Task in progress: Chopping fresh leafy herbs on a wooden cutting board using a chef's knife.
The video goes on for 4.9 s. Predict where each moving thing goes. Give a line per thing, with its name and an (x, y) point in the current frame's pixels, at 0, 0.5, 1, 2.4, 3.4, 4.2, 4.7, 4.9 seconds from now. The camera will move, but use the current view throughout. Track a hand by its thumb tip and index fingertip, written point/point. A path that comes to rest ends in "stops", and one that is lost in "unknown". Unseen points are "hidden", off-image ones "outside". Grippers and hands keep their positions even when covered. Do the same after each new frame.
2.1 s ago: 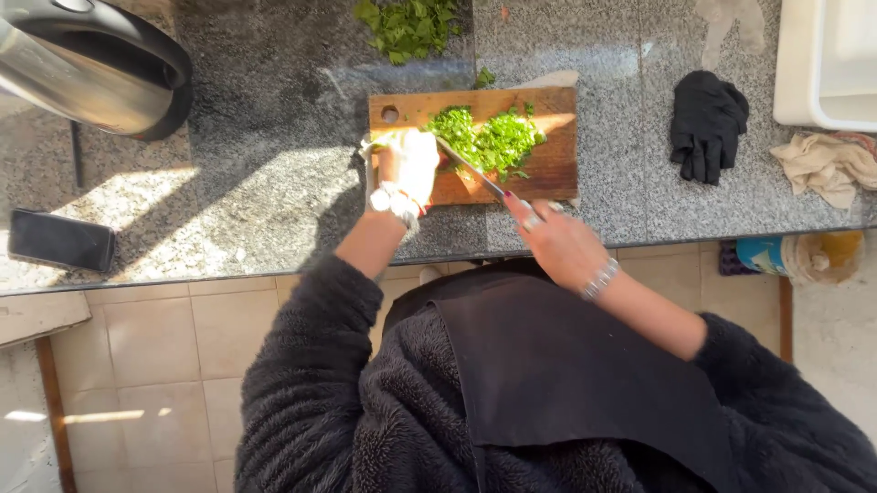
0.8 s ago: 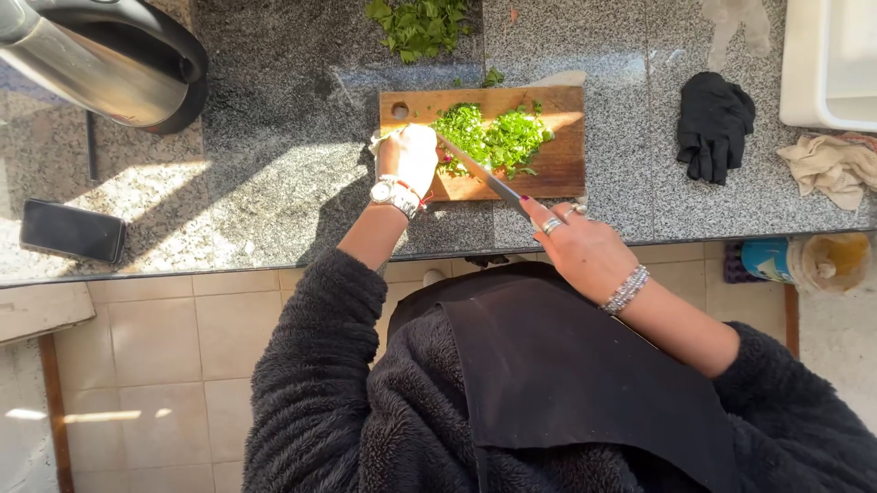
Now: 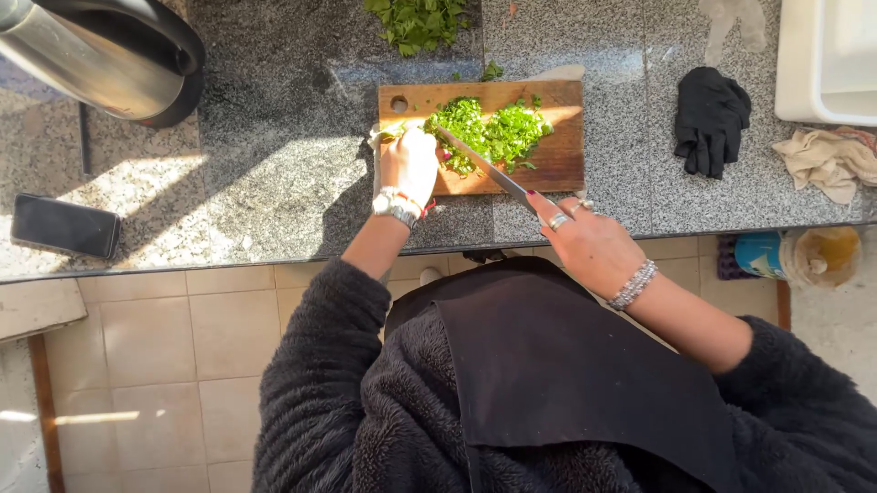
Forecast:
chef's knife with white handle: (510, 186) (494, 179) (507, 178) (507, 184) (506, 188) stops
left hand: (430, 146)/(431, 150) (422, 147)/(421, 143) (431, 140)/(426, 138) (436, 143)/(426, 141) (417, 159)/(422, 142) (428, 176)/(405, 148) (428, 157)/(430, 152) (430, 157)/(426, 148)
right hand: (544, 232)/(536, 193) (518, 220)/(510, 184) (540, 224)/(530, 184) (542, 227)/(531, 191) stops

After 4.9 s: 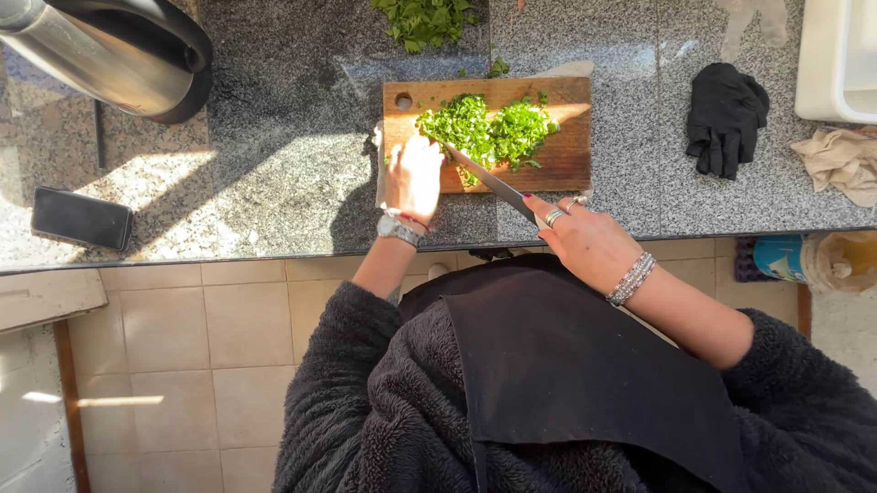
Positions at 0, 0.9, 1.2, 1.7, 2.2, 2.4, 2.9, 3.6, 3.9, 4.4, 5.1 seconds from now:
left hand: (435, 155)/(431, 146) (432, 145)/(427, 135) (421, 134)/(425, 135) (439, 148)/(426, 143) (428, 134)/(427, 139) (425, 131)/(422, 133) (429, 149)/(425, 150) (426, 142)/(419, 138) (417, 162)/(419, 152) (423, 162)/(397, 93) (428, 142)/(430, 146)
right hand: (543, 233)/(530, 193) (544, 237)/(534, 194) (541, 234)/(531, 193) (525, 221)/(518, 182) (538, 228)/(527, 190) (537, 229)/(526, 189) (536, 228)/(526, 191) (523, 228)/(513, 190) (548, 235)/(537, 195) (549, 239)/(542, 197) (536, 240)/(528, 198)

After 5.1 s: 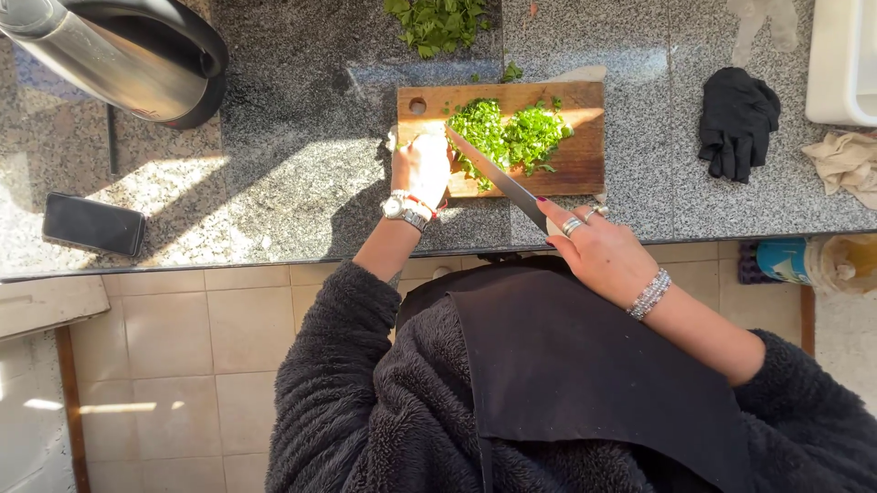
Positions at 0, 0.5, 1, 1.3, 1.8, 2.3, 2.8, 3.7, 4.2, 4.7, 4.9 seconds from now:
chef's knife with white handle: (521, 197) (508, 191) (556, 185) (594, 180) (593, 166) (644, 143) (637, 145) (584, 106) (553, 109) (561, 122) (567, 133)
pile of chopped green herbs: (506, 137) (506, 137) (506, 137) (514, 140) (531, 145) (519, 140) stops
small green herb sprig: (511, 71) (511, 71) (511, 71) (511, 71) (511, 71) (531, 74) hidden hidden hidden hidden hidden
left hand: (441, 146)/(442, 150) (449, 166)/(448, 162) (443, 152)/(443, 133) (508, 199)/(478, 102) (541, 171)/(526, 89) (520, 48)/(540, 46) (491, 19)/outside (513, 44)/outside (526, 59)/outside (515, 68)/(493, 3) (510, 82)/(489, 17)
right hand: (551, 241)/(543, 199) (539, 236)/(531, 199) (582, 239)/(584, 192) (614, 230)/(632, 204) (618, 206)/(627, 180) (681, 177)/(704, 152) (663, 182)/(682, 147) (574, 105)/(587, 94) (558, 113)/(567, 105) (565, 128)/(579, 125) (573, 141)/(582, 141)

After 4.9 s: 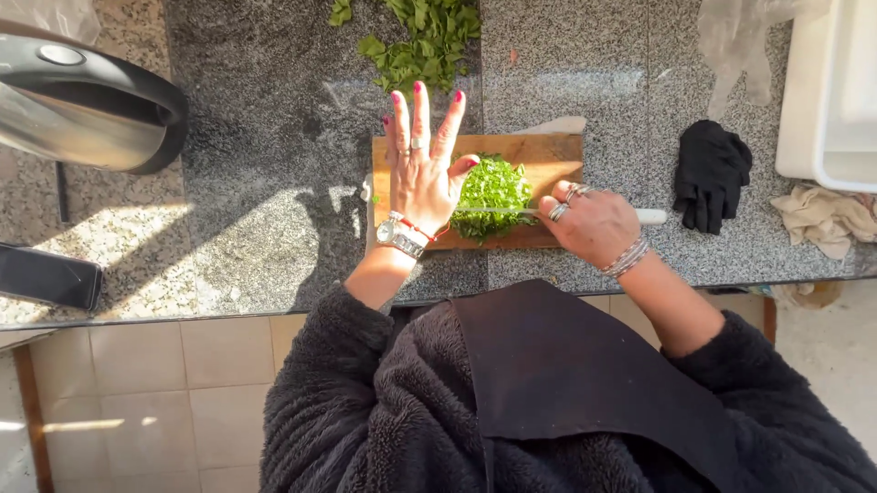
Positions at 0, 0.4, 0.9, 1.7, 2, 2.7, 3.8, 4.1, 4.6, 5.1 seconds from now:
chef's knife with white handle: (537, 212) (534, 205) (545, 196) (544, 171) (543, 183) (540, 208) (542, 188) (542, 178) (540, 161) (533, 180)
left hand: (482, 159)/(462, 100) (485, 149)/(472, 97) (491, 135)/(475, 75) (497, 98)/(482, 47) (491, 114)/(473, 56) (477, 149)/(452, 85) (488, 119)/(465, 64) (490, 111)/(476, 60) (480, 89)/(467, 46) (470, 112)/(447, 62)
right hand: (543, 215)/(552, 215) (534, 210)/(543, 203) (546, 200)/(556, 193) (545, 178)/(559, 163) (544, 189)/(556, 180) (542, 214)/(557, 207) (544, 195)/(561, 188) (546, 184)/(558, 169) (542, 168)/(555, 148) (535, 186)/(550, 178)

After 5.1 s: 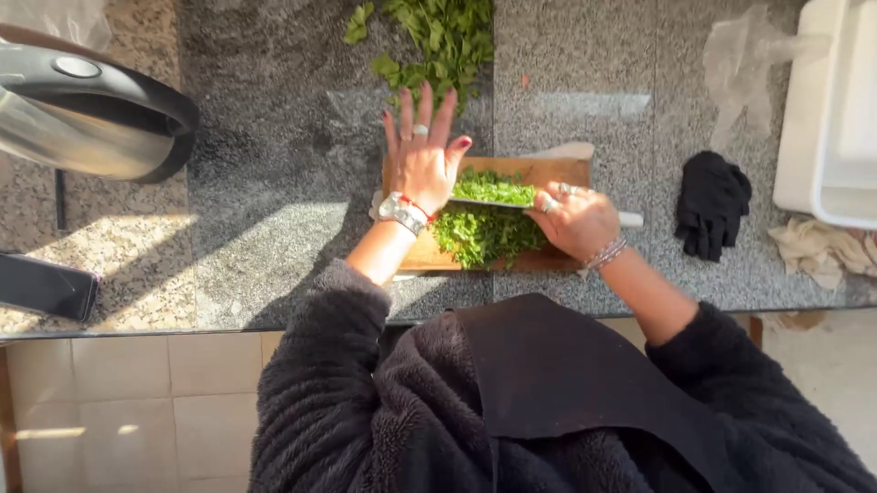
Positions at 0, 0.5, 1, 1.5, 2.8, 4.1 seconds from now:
chef's knife with white handle: (528, 208) (530, 212) (535, 223) (526, 219) (519, 231) (525, 211)
pile of chopped green herbs: (489, 219) (489, 219) (489, 219) (471, 223) stops
left hand: (469, 139)/(448, 89) (468, 146)/(446, 98) (479, 247)/(479, 193) (478, 304)/(509, 290) (475, 172)/(451, 119) (474, 137)/(458, 91)
right hand: (529, 213)/(545, 207) (530, 219)/(546, 210) (534, 230)/(547, 220) (533, 229)/(548, 218) (519, 235)/(533, 230) (527, 216)/(541, 203)

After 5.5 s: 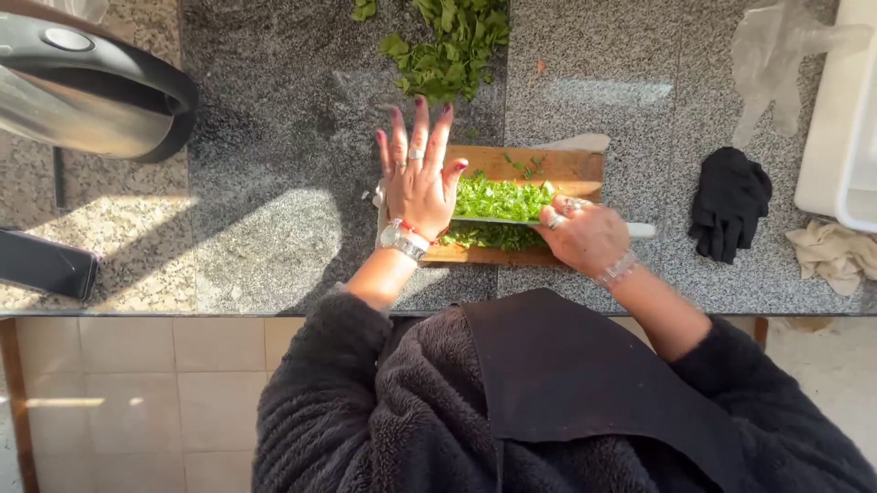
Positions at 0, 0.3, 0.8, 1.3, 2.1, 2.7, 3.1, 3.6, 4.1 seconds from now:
chef's knife with white handle: (534, 223) (539, 220) (539, 215) (545, 215) (543, 220) (546, 225) (543, 221) (542, 207) (539, 197)
left hand: (465, 163)/(447, 108) (477, 151)/(458, 102) (477, 139)/(459, 95) (481, 136)/(464, 79) (476, 146)/(457, 90) (476, 164)/(454, 102) (484, 145)/(461, 91) (493, 131)/(478, 76) (480, 119)/(461, 65)
right hand: (536, 227)/(551, 220) (539, 223)/(550, 210) (540, 219)/(557, 209) (545, 217)/(563, 209) (543, 224)/(558, 212) (546, 228)/(563, 223) (543, 225)/(564, 222) (545, 213)/(566, 205) (539, 205)/(560, 195)

